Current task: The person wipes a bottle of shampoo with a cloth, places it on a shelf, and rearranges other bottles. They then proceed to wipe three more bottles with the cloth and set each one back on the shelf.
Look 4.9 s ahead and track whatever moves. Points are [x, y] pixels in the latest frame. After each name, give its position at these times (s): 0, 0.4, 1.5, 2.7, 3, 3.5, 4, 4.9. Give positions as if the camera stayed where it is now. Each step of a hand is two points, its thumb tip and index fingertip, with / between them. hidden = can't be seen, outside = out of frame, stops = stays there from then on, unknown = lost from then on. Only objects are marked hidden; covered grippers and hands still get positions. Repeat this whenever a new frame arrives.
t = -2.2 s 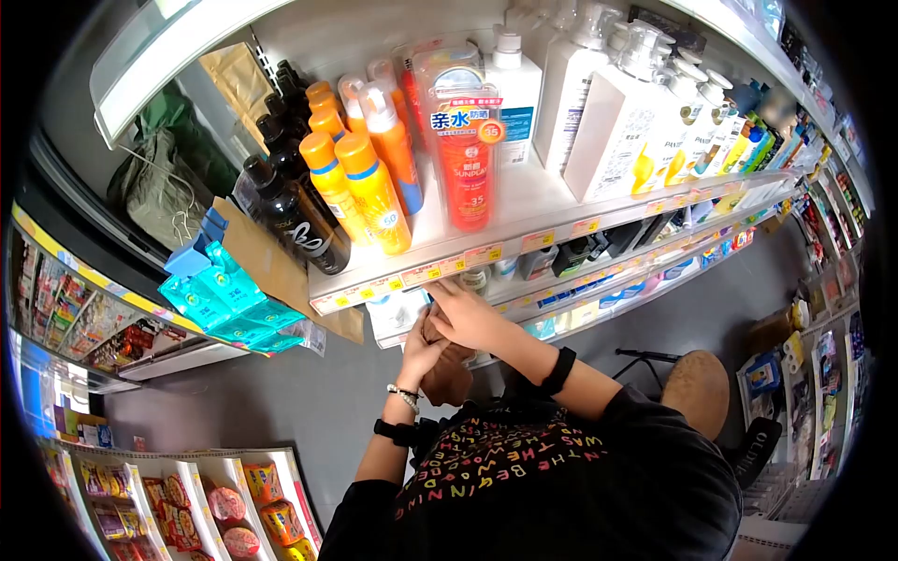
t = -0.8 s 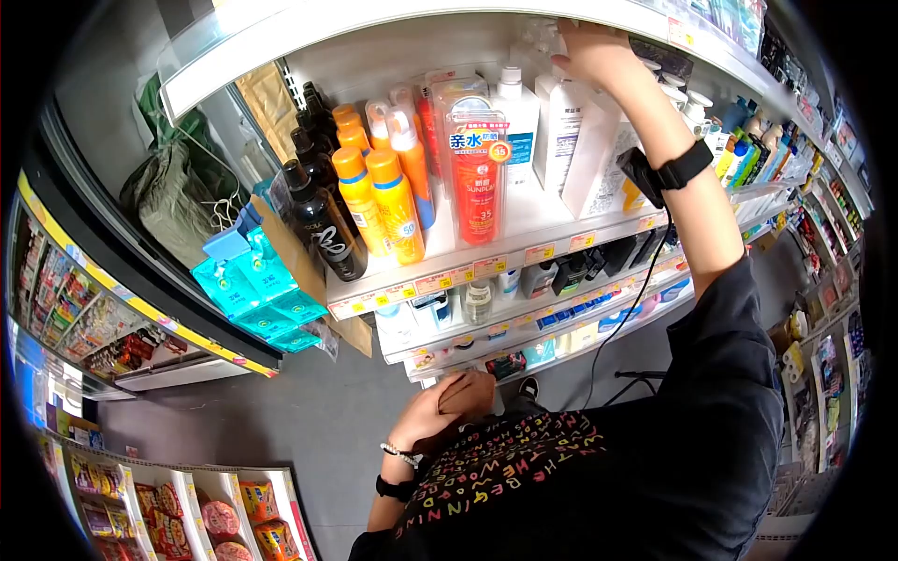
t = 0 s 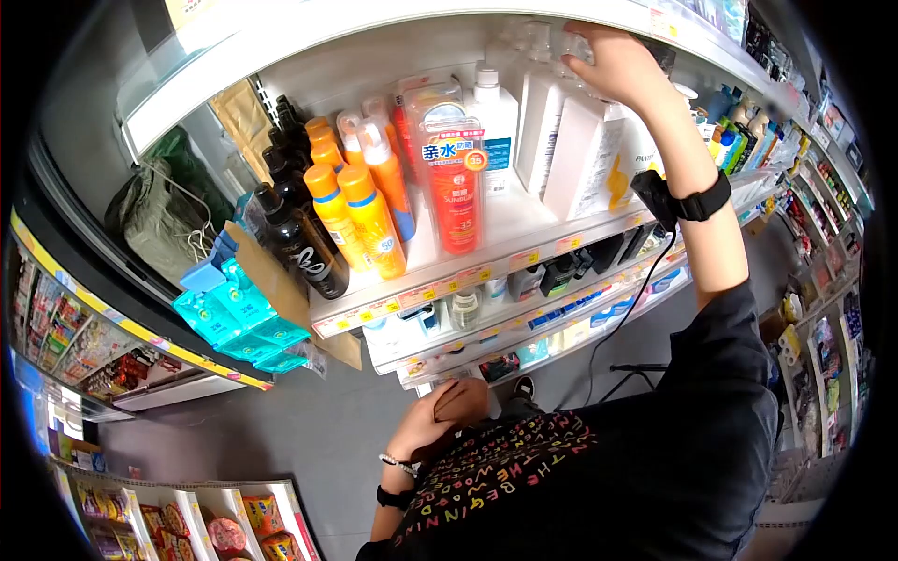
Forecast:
white bottle with teal label: [494, 132] [494, 132] [494, 132] [494, 132] [493, 140] [500, 151] [508, 152] [606, 318]
right hand: [571, 52]/[574, 24] [590, 66]/[592, 45] [594, 72]/[597, 55] [497, 75]/[501, 50] [465, 75]/[488, 59] [476, 81]/[496, 79] [488, 88]/[513, 93] [625, 265]/[615, 249]

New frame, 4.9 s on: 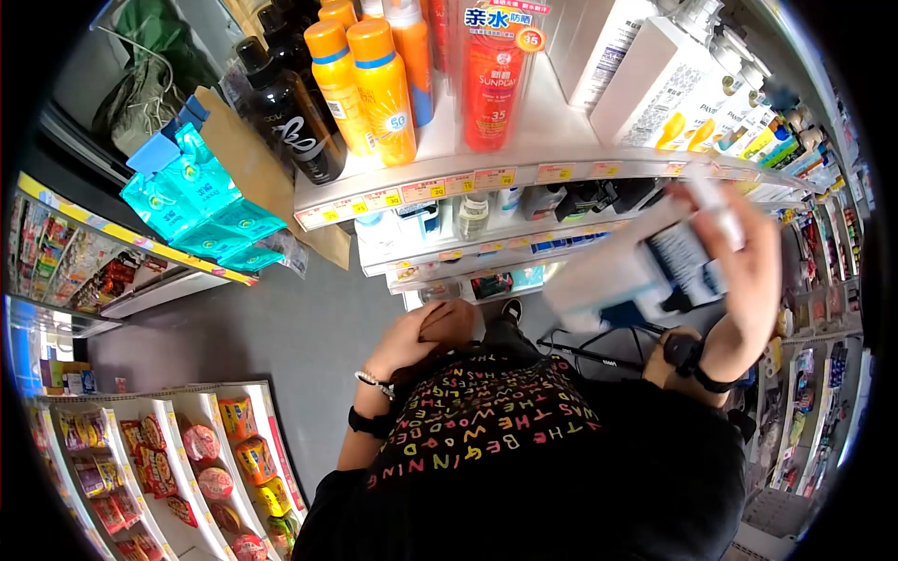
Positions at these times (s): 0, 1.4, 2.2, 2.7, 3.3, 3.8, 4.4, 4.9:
brown cloth: [449, 324] [420, 339] [434, 306] [437, 313] [437, 321] [426, 320] [405, 276] [505, 274]
white patterned pump bottle: [603, 53] [603, 53] [603, 53] [610, 46] [585, 30] [579, 38] [700, 193] [543, 398]
left hand: [437, 339]/[446, 298] [407, 356]/[408, 319] [425, 320]/[425, 281] [427, 329]/[423, 288] [426, 337]/[424, 293] [414, 336]/[412, 293] [391, 302]/[338, 253] [510, 299]/[448, 174]
right hand: [693, 213]/[683, 191] [513, 241]/[520, 233] [640, 66]/[632, 48] outside outside outside unknown

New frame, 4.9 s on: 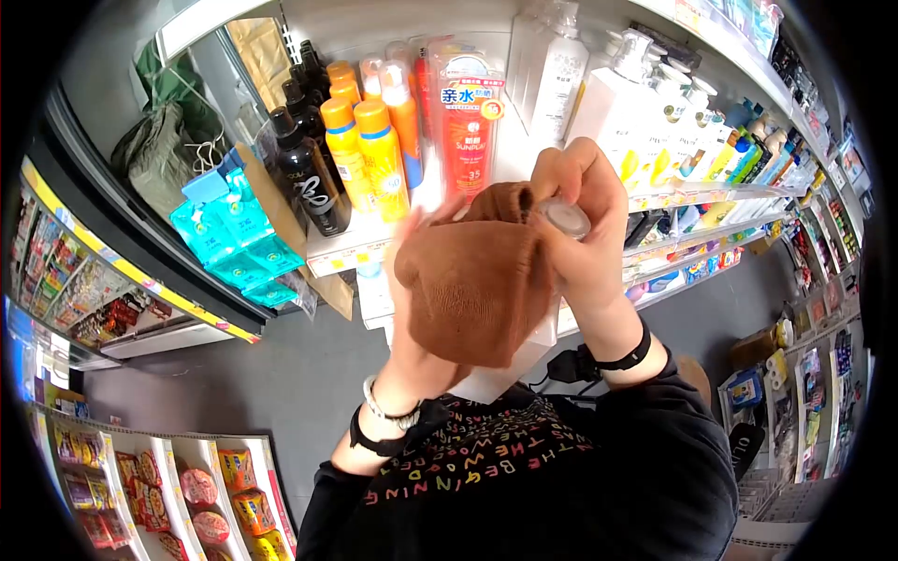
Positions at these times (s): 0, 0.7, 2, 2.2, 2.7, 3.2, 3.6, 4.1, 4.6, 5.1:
brown cloth: [473, 280] [453, 277] [449, 303] [421, 294] [418, 294] [415, 294] [474, 280] [482, 262] [496, 246] [578, 210]
white patterned pump bottle: [505, 362] [514, 314] [497, 319] [474, 321] [424, 320] [483, 327] [527, 317] [533, 312] [485, 379] [447, 303]
left hand: [475, 293]/[430, 214] [441, 299]/[454, 261] [493, 359]/[476, 281] [477, 351]/[470, 287] [352, 333]/[417, 276] [455, 316]/[444, 284] [522, 338]/[483, 290] [548, 347]/[494, 269] [509, 335]/[485, 287] [469, 343]/[415, 277]
right hand: [518, 211]/[568, 190] [523, 269]/[572, 225] [497, 180]/[540, 159] [467, 160]/[481, 130] [468, 337]/[453, 309] [502, 342]/[493, 314] [555, 311]/[526, 299] [593, 282]/[595, 265] [487, 301]/[488, 248] [603, 214]/[612, 178]

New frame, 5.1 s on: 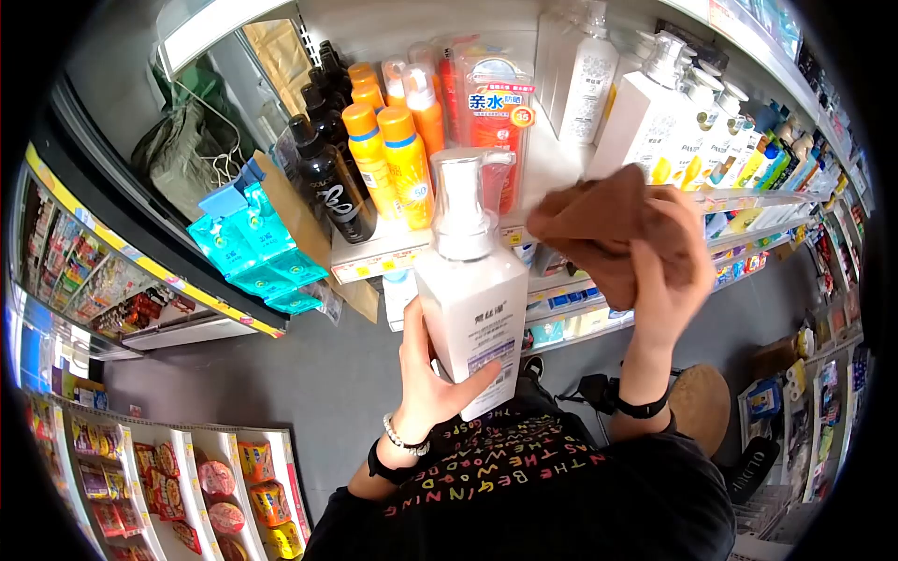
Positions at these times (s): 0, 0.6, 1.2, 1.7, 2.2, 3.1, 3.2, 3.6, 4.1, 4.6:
brown cloth: [610, 231] [552, 312] [685, 233] [673, 226] [648, 253] [561, 324] [611, 340] [640, 328] [628, 341] [661, 324]
white patterned pump bottle: [473, 311] [493, 282] [604, 322] [619, 328] [628, 349] [497, 275] [532, 283] [588, 311] [622, 221] [585, 127]
left hand: [494, 360]/[441, 293] [518, 336]/[474, 278] [615, 365]/[589, 295] [632, 342]/[603, 321] [631, 336]/[647, 339] [527, 325]/[519, 292] [526, 310]/[566, 270] [553, 385]/[542, 239] [652, 276]/[587, 202] [603, 169]/[557, 105]
right hand: [636, 235]/[648, 199] [574, 400]/[556, 372] [668, 201]/[638, 172] [664, 201]/[640, 185] [625, 246]/[603, 224] [557, 336]/[547, 284] [594, 348]/[594, 292] [613, 338]/[594, 317] [621, 304]/[595, 304] [639, 313]/[635, 289]

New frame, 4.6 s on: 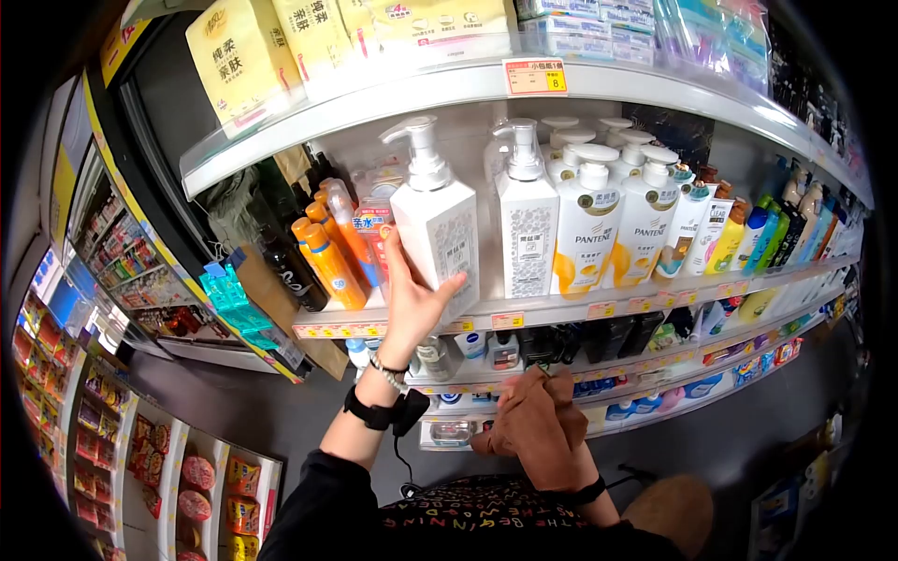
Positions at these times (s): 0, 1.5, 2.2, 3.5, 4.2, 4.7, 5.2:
brown cloth: [536, 425] [581, 410] [582, 416] [586, 414] [596, 420] [579, 421] [583, 423]
white patterned pump bottle: [438, 236] [476, 202] [489, 183] [493, 191] stops
left hand: [457, 271]/[405, 221] [477, 218]/[454, 198] [492, 214]/[480, 190] [481, 177]/[464, 152] [472, 236]/[451, 203] [465, 280]/[472, 261] [481, 211]/[470, 187]
right hand: [507, 409]/[511, 386] [584, 377]/[581, 368] [577, 383]/[580, 373] [570, 389]/[577, 373] [592, 384]/[600, 374] [586, 395]/[579, 378] [578, 389]/[588, 382]

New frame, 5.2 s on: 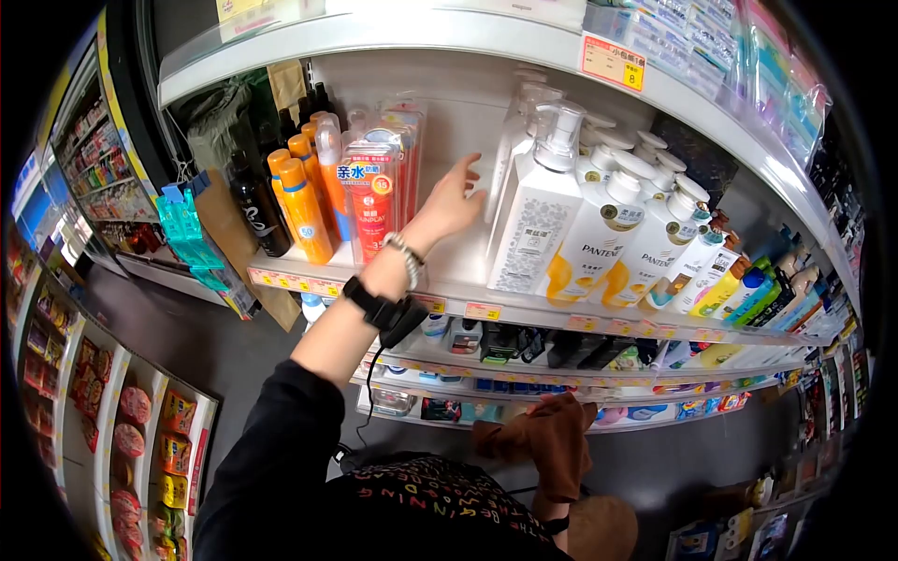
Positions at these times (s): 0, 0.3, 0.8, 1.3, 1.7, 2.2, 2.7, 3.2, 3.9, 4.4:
brown cloth: [543, 439] [549, 444] [552, 440] [546, 438] [547, 438] [542, 439] [541, 439] [496, 442] [510, 455] [474, 431]
white patterned pump bottle: [500, 151] [504, 143] [504, 136] [507, 135] [507, 130] [461, 137] [458, 204] [458, 388] [433, 444] [432, 391]
left hand: [485, 187]/[479, 157] [505, 175]/[497, 147] [505, 124]/[498, 125] [513, 134]/[498, 130] [506, 131]/[491, 128] [480, 125]/[433, 109] [459, 208]/[401, 165] [460, 421]/[433, 348] [408, 423]/[447, 394] [434, 414]/[414, 355]
right hand: [545, 404]/[556, 397] [552, 412]/[559, 400] [547, 410]/[557, 395] [544, 409]/[546, 394] [552, 410]/[550, 395] [536, 411]/[541, 394] [556, 404]/[537, 390] [528, 349]/[580, 308] [455, 398]/[453, 374] [467, 359]/[492, 345]

